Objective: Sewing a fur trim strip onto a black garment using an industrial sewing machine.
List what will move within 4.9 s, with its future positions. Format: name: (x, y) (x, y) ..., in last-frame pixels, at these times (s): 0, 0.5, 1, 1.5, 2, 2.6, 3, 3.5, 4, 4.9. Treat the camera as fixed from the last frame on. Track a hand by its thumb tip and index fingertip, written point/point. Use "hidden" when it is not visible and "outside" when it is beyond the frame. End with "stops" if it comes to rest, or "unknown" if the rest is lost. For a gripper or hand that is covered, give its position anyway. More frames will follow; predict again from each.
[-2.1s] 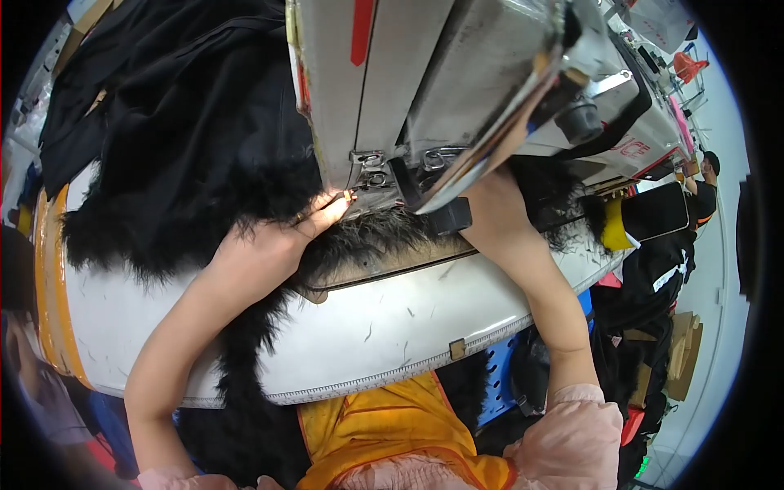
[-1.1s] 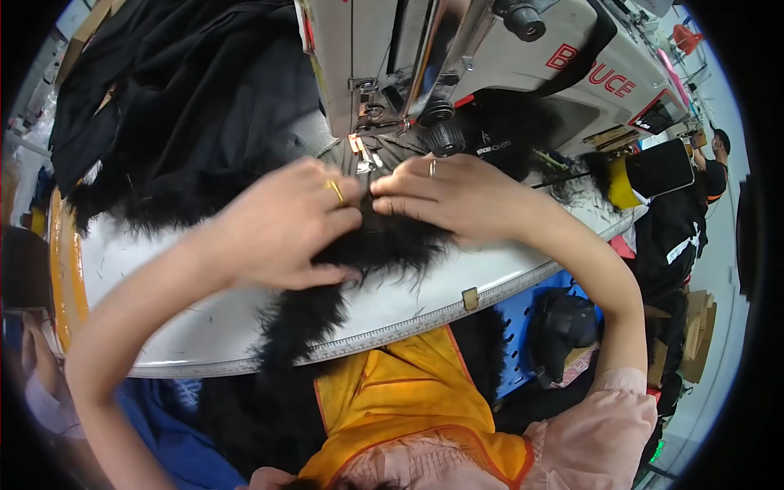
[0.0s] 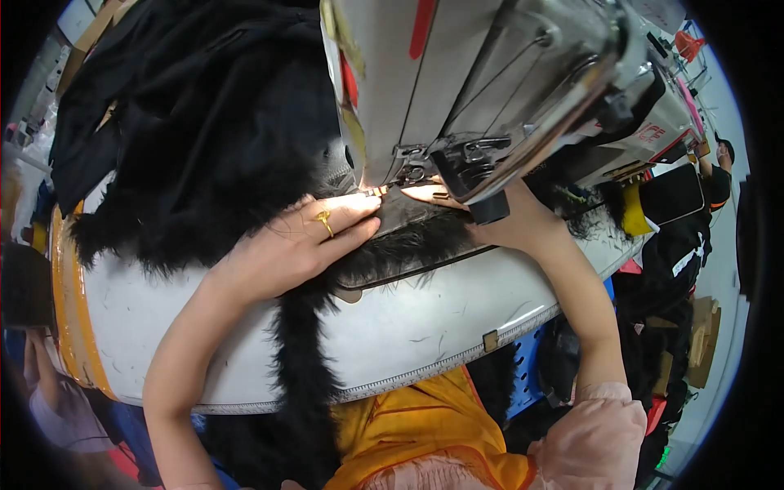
black garment: (233, 122) (236, 118) (234, 131) (225, 146) (227, 108) (234, 123) (236, 118) (224, 132) (227, 113) (231, 113)
black fur trim strip: (349, 267) (371, 271) (370, 290) (376, 286) (351, 255) (348, 251) (355, 242) (340, 238) (342, 247) (369, 238)
left hand: (330, 246)/(370, 223) (336, 256)/(376, 231) (316, 289)/(377, 256) (348, 289)/(382, 259) (324, 229)/(372, 212) (333, 213)/(374, 194) (325, 215)/(361, 197) (321, 208)/(349, 196) (324, 222)/(357, 206) (344, 215)/(361, 203)
right hand: (449, 216)/(448, 202) (445, 226)/(409, 208) (444, 245)/(399, 229) (451, 249)/(417, 240) (463, 189)/(461, 187) (476, 160)/(470, 157) (471, 153)/(462, 153) (434, 182)/(417, 170) (450, 208)/(447, 197) (470, 177)/(451, 161)

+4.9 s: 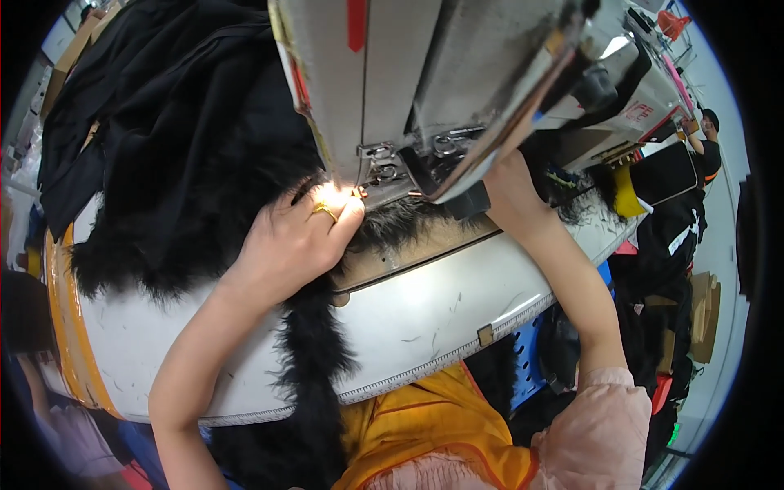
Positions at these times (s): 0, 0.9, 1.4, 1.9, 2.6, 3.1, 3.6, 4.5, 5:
black garment: (208, 129) (200, 139) (184, 117) (198, 131) (185, 138) (187, 130) (198, 136) (192, 127) (196, 134)
black fur trim strip: (355, 243) (342, 267) (336, 238) (347, 242) (325, 250) (324, 248) (345, 247) (325, 236) (319, 252)
left hand: (329, 222)/(345, 208) (316, 232)/(331, 222) (318, 219)/(344, 200) (324, 223)/(344, 203) (318, 210)/(329, 205) (310, 220)/(322, 207) (325, 223)/(343, 201) (313, 212)/(330, 189) (310, 224)/(321, 204)
right hand: (454, 173)/(433, 158) (435, 239)/(387, 205) (461, 209)/(429, 197) (459, 194)/(421, 178) (465, 238)/(441, 221) (434, 235)/(392, 203) (454, 209)/(440, 193) (448, 218)/(422, 196) (424, 228)/(386, 198)

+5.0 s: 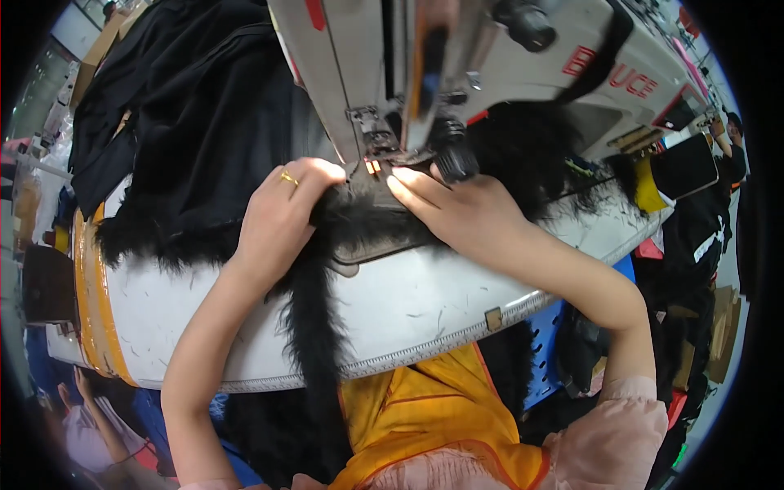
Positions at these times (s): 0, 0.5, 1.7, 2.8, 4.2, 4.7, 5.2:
black garment: (220, 116) (226, 118) (234, 145) (233, 143) (241, 142) (246, 151) (252, 151)
black fur trim strip: (333, 227) (357, 229) (352, 242) (358, 243) (386, 253) stops
left hand: (325, 199)/(335, 180) (347, 195)/(360, 180) (337, 219)/(352, 202) (339, 223)/(356, 202) (364, 233)/(388, 206) (364, 239)/(391, 205) (365, 244)/(390, 209)
right hand: (437, 208)/(400, 177) (459, 185)/(447, 171) (491, 210)/(445, 181) (441, 225)/(405, 197) (437, 232)/(414, 199) (461, 210)/(444, 187) (606, 210)/(600, 194)

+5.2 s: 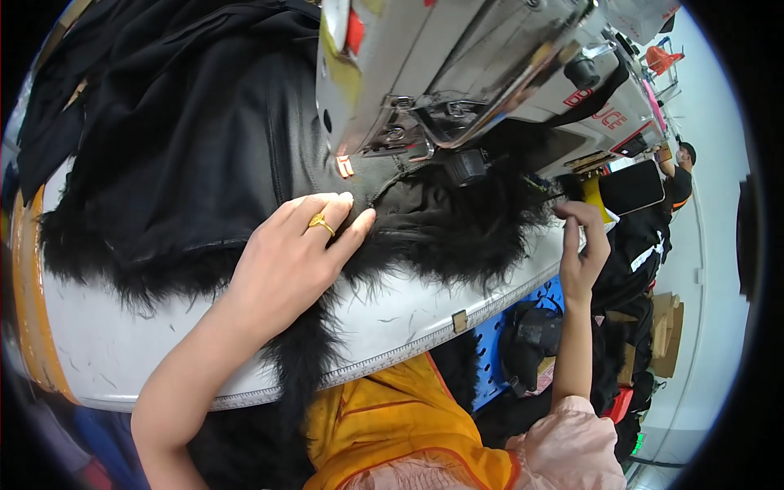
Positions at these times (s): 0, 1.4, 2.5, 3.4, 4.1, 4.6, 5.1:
black garment: (220, 135) (213, 139) (204, 119) (204, 123) (211, 110) (214, 135) (216, 145)
black fur trim strip: (361, 257) (313, 268) (314, 231) (305, 249) (338, 237) (320, 254) (323, 260)
left hand: (332, 246)/(362, 211) (288, 245)/(303, 222) (297, 216)/(306, 197) (294, 221)/(309, 204) (305, 219)/(328, 192) (283, 231)/(294, 216) (280, 248)/(304, 219)
right hand: (562, 222)/(558, 207) (374, 221)/(353, 212) (419, 183)/(421, 183) (417, 197)/(391, 180) (425, 189)/(423, 180) (440, 197)/(407, 183) (444, 193)/(412, 177)

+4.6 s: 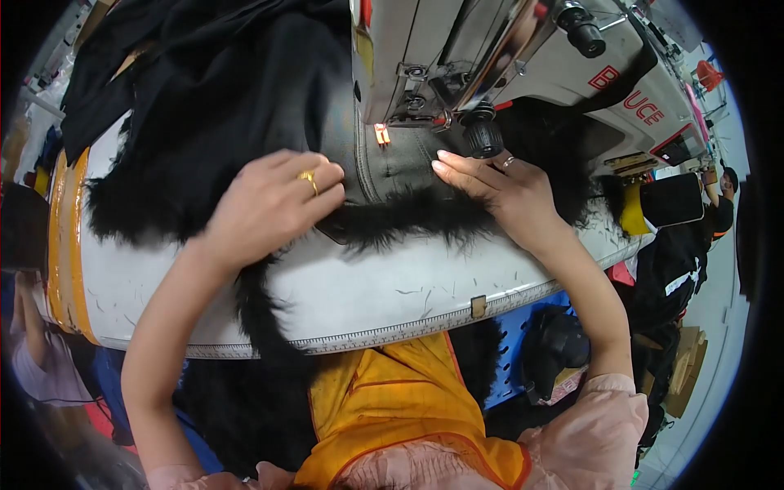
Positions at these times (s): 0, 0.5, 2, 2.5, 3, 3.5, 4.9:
black garment: (257, 104) (259, 114) (274, 116) (265, 106) (259, 82) (262, 83) (259, 97)
black fur trim strip: (349, 224) (352, 231) (356, 234) (337, 234) (365, 201) (370, 211) (348, 232)
left hand: (316, 198)/(328, 185) (312, 214)/(337, 188) (331, 215)/(345, 203) (315, 210)/(325, 198) (346, 175)/(360, 164) (349, 183)/(361, 172) (313, 216)/(339, 190)
right hand: (475, 184)/(443, 165) (480, 180)/(449, 160) (530, 201)/(492, 176) (452, 183)/(421, 160) (471, 174)/(476, 165) (473, 174)/(475, 166) (460, 177)/(457, 162)

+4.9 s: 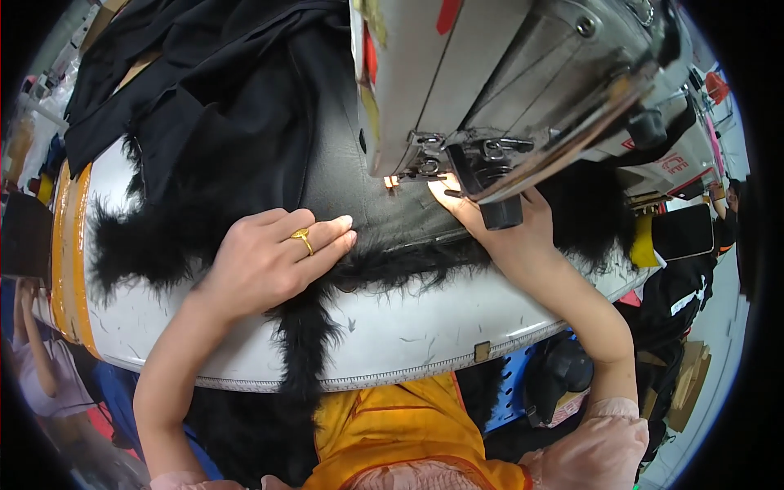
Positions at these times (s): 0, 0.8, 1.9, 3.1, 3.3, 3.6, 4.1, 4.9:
black garment: (263, 129) (256, 130) (261, 131) (277, 123) (270, 108) (285, 128) (283, 125) (276, 115)
black fur trim strip: (355, 272) (392, 244) (354, 261) (359, 250) (347, 235) (374, 274) (373, 271) (372, 243)
left hand: (320, 256)/(346, 230) (351, 233)/(361, 216) (339, 234)/(359, 215) (322, 228)/(341, 206) (324, 201)/(345, 184) (338, 241)/(357, 227) (337, 248)/(362, 226) (332, 222)/(337, 214)
right hand: (471, 213)/(468, 198) (488, 186)/(482, 174) (463, 218)/(448, 199) (509, 215)/(457, 195) (476, 210)/(426, 183) (474, 216)/(452, 196) (490, 203)/(482, 187) (498, 192)/(475, 171)

